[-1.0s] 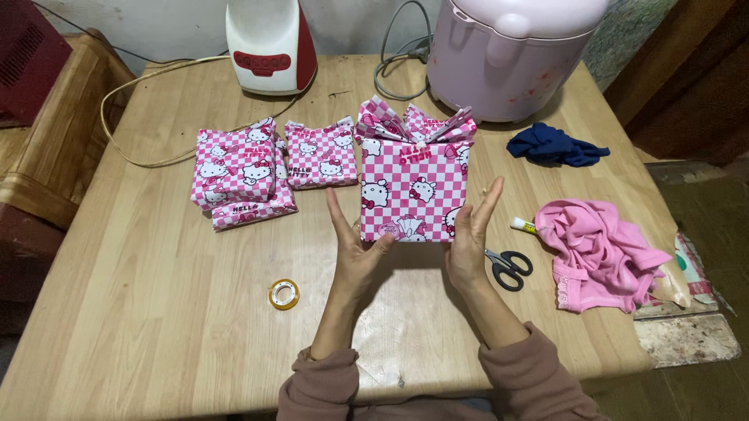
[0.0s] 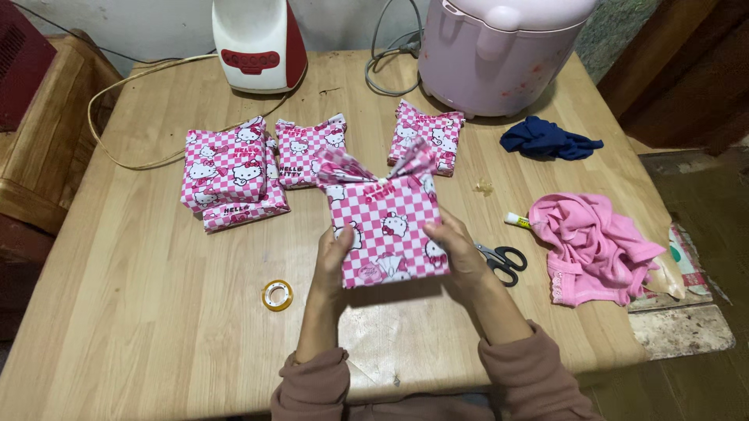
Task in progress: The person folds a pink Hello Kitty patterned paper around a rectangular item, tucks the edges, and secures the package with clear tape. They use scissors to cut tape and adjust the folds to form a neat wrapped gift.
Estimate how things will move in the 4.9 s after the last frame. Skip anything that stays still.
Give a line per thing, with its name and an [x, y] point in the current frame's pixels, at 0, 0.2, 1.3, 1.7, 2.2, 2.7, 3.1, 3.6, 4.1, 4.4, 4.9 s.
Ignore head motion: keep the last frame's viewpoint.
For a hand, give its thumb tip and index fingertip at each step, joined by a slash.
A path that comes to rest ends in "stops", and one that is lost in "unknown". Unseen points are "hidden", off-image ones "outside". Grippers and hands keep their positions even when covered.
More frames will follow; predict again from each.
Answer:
pink Hello Kitty wrapped gift with bow top: [387, 225] [394, 240] [347, 237] [339, 255] [330, 257] [398, 232] [393, 237] [395, 236] [397, 248] [397, 250] [402, 244]
left hand: [354, 229]/[368, 222] [339, 232]/[369, 225] [361, 240]/[393, 248] [353, 242]/[404, 242] [331, 246]/[379, 227] [350, 237]/[352, 215] [385, 244]/[373, 226] [414, 257]/[400, 221] [369, 230]/[303, 184] [346, 208]/[331, 170] [414, 210]/[390, 170]
right hand: [426, 224]/[413, 204] [436, 241]/[413, 223] [443, 262]/[420, 257] [446, 251]/[429, 252] [446, 250]/[420, 252] [433, 237]/[426, 225] [432, 242]/[427, 225] [436, 239]/[430, 221] [438, 241]/[428, 226] [438, 242]/[426, 230] [437, 238]/[428, 221]

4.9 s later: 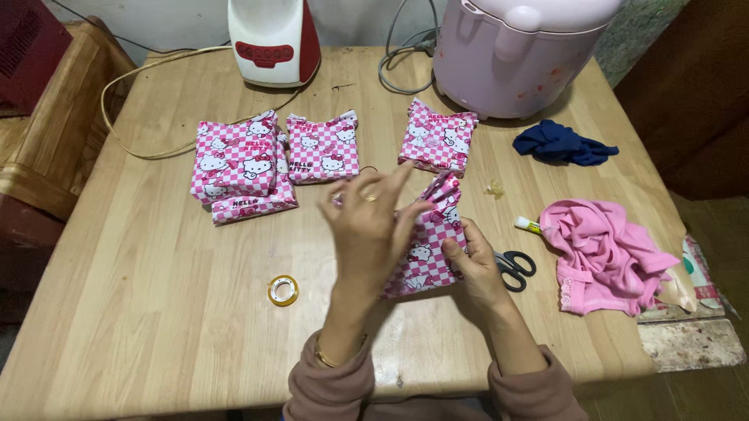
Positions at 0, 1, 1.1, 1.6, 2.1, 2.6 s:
pink Hello Kitty wrapped gift with bow top: [412, 243] [422, 229] [431, 221] [424, 236] [424, 236] [416, 240]
left hand: [427, 209]/[406, 168] [391, 155]/[382, 130] [375, 167]/[336, 135] [394, 226]/[397, 210] [392, 226]/[395, 211] [384, 228]/[389, 215]
right hand: [448, 238]/[439, 221] [459, 226]/[449, 215] [478, 219]/[457, 212] [489, 223]/[483, 210] [492, 229]/[499, 215] [475, 234]/[471, 222]

